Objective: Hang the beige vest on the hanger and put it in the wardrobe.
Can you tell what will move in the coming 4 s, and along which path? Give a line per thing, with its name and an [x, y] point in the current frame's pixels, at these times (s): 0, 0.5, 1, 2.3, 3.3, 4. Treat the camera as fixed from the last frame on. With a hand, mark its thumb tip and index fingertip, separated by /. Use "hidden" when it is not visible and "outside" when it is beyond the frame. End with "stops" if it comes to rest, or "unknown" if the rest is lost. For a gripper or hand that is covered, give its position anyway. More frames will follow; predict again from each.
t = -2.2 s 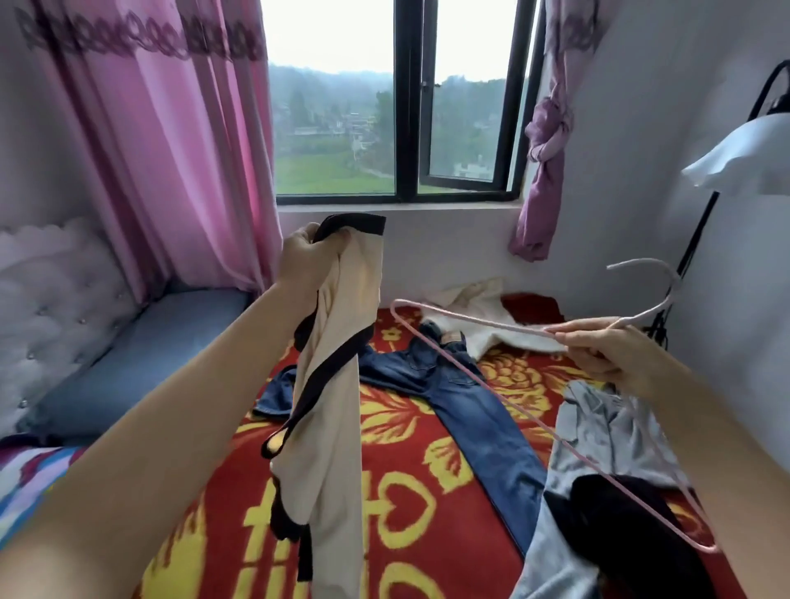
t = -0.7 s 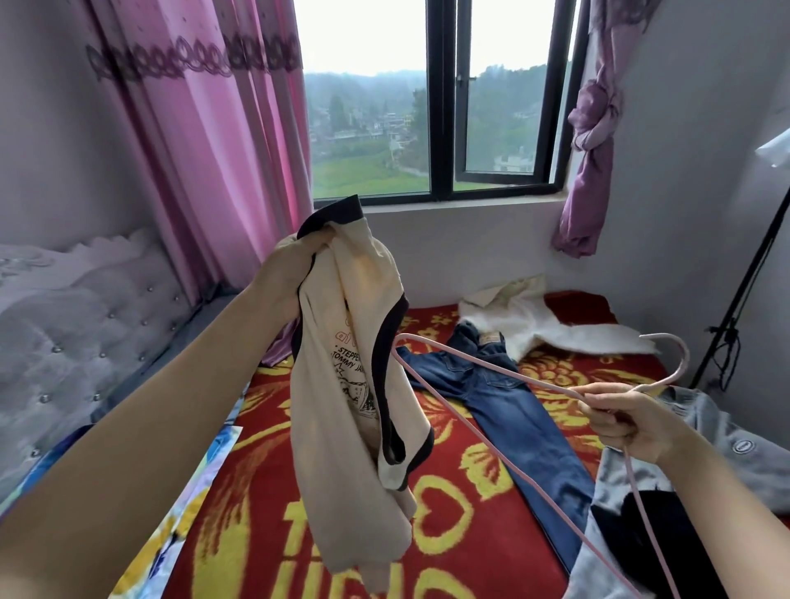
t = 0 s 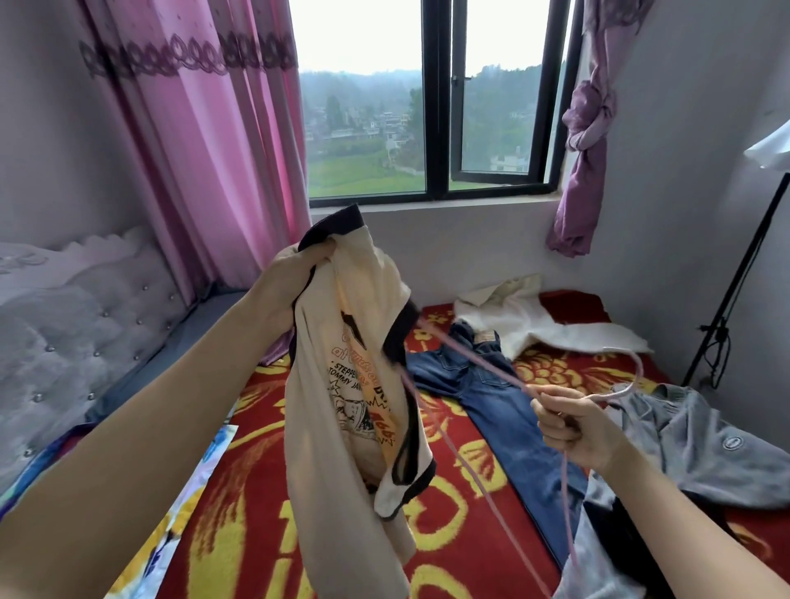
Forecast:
beige vest with dark trim: [349, 401] [358, 414] [371, 436] [400, 442] outside hidden
pink clothes hanger: [512, 426] [500, 378] [506, 357] [375, 283] [109, 321] hidden
left hand: [335, 244]/[342, 244] [313, 255]/[320, 253] [396, 307]/[378, 305] [325, 281]/[350, 280] outside unknown
right hand: [534, 373]/[506, 380] [539, 356]/[515, 345] [498, 322]/[500, 321] [446, 261]/[466, 279] [128, 315]/[209, 324] unknown

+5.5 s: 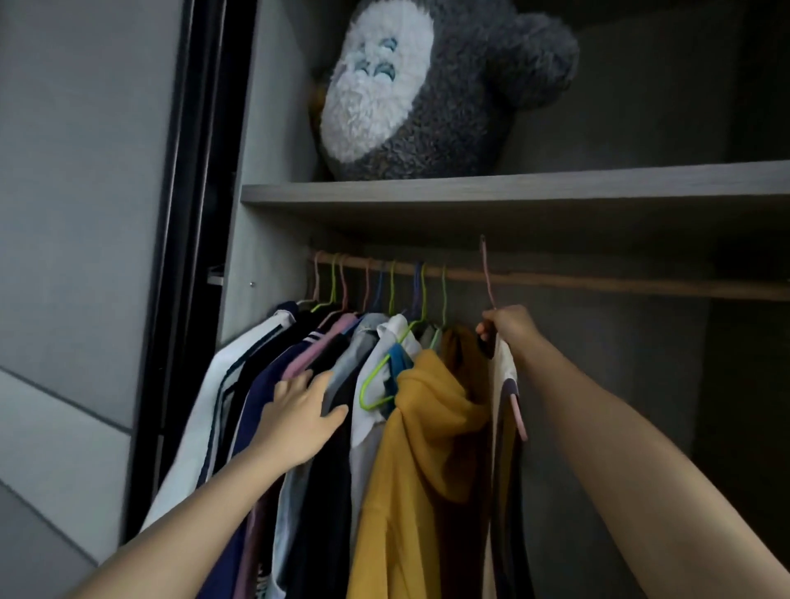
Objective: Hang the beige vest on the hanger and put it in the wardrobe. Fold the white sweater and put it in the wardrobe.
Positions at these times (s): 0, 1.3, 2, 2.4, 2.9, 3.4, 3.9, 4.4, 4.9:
beige vest with dark trim: [504, 469] outside hidden hidden hidden hidden hidden hidden hidden
left hand: [346, 397]/[330, 360] outside unknown

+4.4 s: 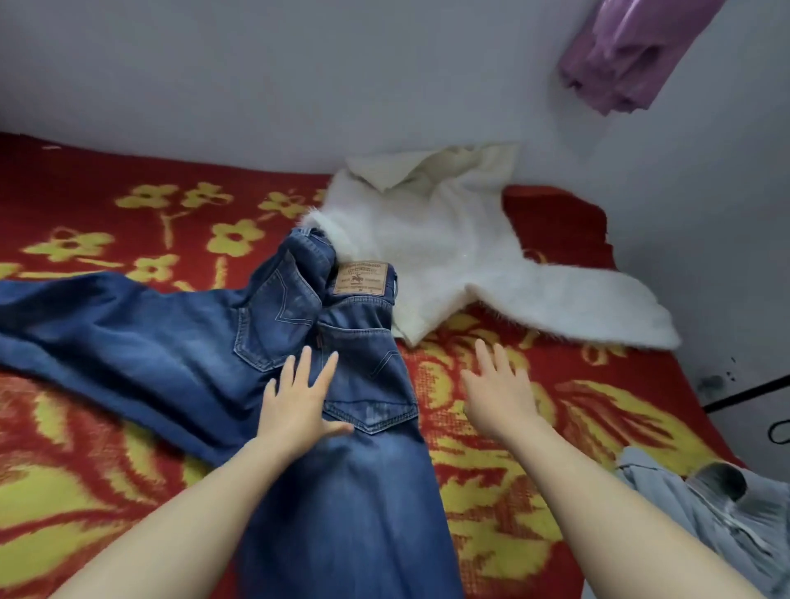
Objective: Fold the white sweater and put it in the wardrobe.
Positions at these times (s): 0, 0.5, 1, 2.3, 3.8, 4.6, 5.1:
fluffy white sweater: [438, 241] [438, 241] [447, 264] hidden hidden hidden hidden
left hand: [356, 425]/[334, 347] [366, 437]/[356, 367] [341, 448]/[351, 380] unknown
right hand: [474, 389]/[464, 365] [471, 315]/[470, 301] [507, 357]/[502, 333] unknown

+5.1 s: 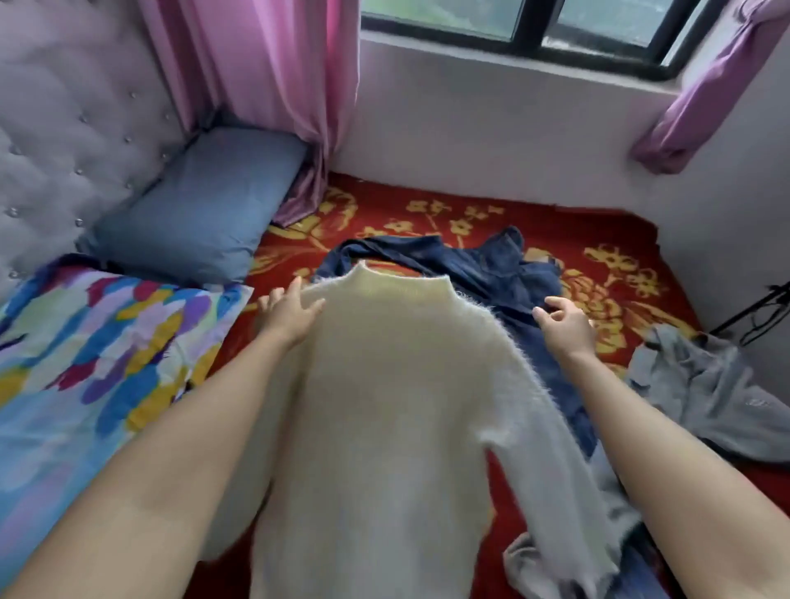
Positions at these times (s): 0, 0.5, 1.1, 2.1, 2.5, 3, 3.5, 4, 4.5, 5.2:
fluffy white sweater: [389, 438] [370, 465] [370, 469] [363, 477] [381, 471] [356, 470] [364, 470] [368, 470] [365, 475] [363, 465]
left hand: [323, 300]/[299, 278] [305, 497]/[285, 478] outside/[234, 561] [403, 561]/[389, 540] [385, 482]/[374, 467] [287, 414]/[300, 423] [305, 440]/[304, 427] [297, 508]/[287, 504] [300, 528]/[299, 494] [176, 536]/[168, 498]
right hand: [533, 311]/[540, 304] [476, 528]/[477, 531] outside [571, 537]/[584, 554] [626, 351]/[636, 344] [351, 436]/[355, 431] [427, 471]/[440, 446] [450, 461]/[450, 438] [395, 480]/[395, 448] [278, 518]/[265, 485]

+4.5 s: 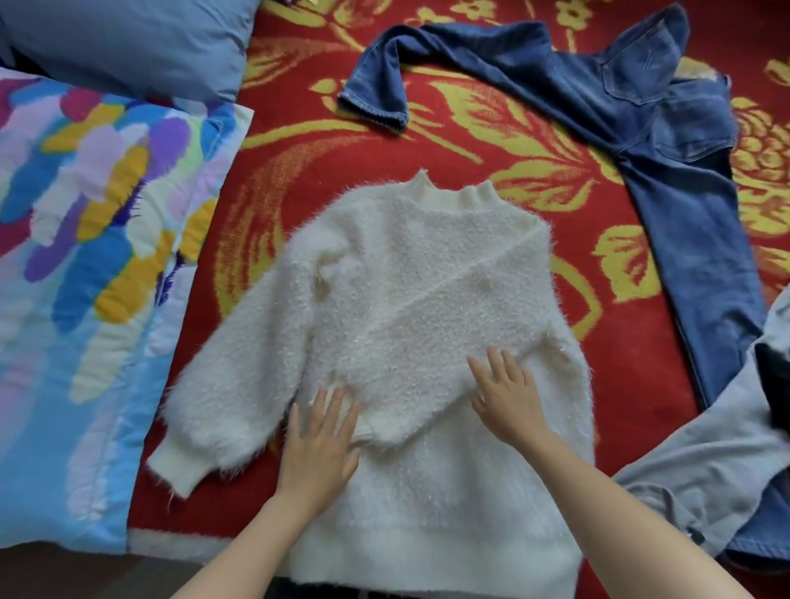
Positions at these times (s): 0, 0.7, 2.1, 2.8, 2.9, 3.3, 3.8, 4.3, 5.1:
fluffy white sweater: [432, 383] [424, 372] [399, 369] [409, 371] [412, 371] [413, 377] [412, 380] [437, 387] [435, 381]
left hand: [353, 451]/[347, 405] [195, 445]/[175, 400] [330, 309]/[299, 290] [336, 310]/[318, 291] [333, 303]/[324, 305] [276, 307]/[275, 297] [365, 388]/[394, 352] [364, 419]/[377, 377] [320, 298]/[305, 266]
right hand: [474, 392]/[473, 350] [323, 437]/[300, 398] [536, 226]/[494, 213] [510, 296]/[485, 275] [504, 304]/[487, 289] [447, 429]/[468, 427] [498, 430]/[511, 436] [549, 497]/[554, 495] [536, 477]/[546, 465]

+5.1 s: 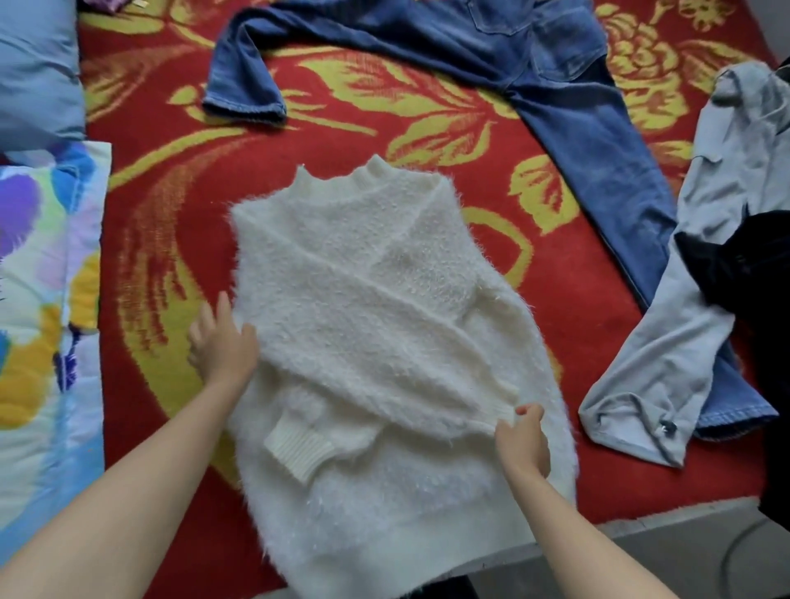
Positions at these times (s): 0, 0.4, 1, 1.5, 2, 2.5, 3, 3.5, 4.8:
fluffy white sweater: [385, 371] [368, 357] [353, 281] [351, 275] [366, 315] [390, 414] [387, 402] [394, 398] [383, 403]
left hand: [244, 324]/[218, 295] [335, 336]/[318, 311] [250, 241]/[226, 197] [267, 232]/[224, 214] [232, 279]/[220, 271] [248, 454]/[278, 413] [351, 377]/[334, 332] [343, 345]/[313, 288] [283, 454]/[295, 444]
right hand: [511, 427]/[518, 412] [409, 385]/[425, 373] [438, 205]/[436, 157] [444, 202]/[445, 195] [519, 233]/[515, 234] [521, 344]/[507, 345] [411, 364]/[404, 320] [428, 296]/[421, 254] [557, 383]/[534, 377]

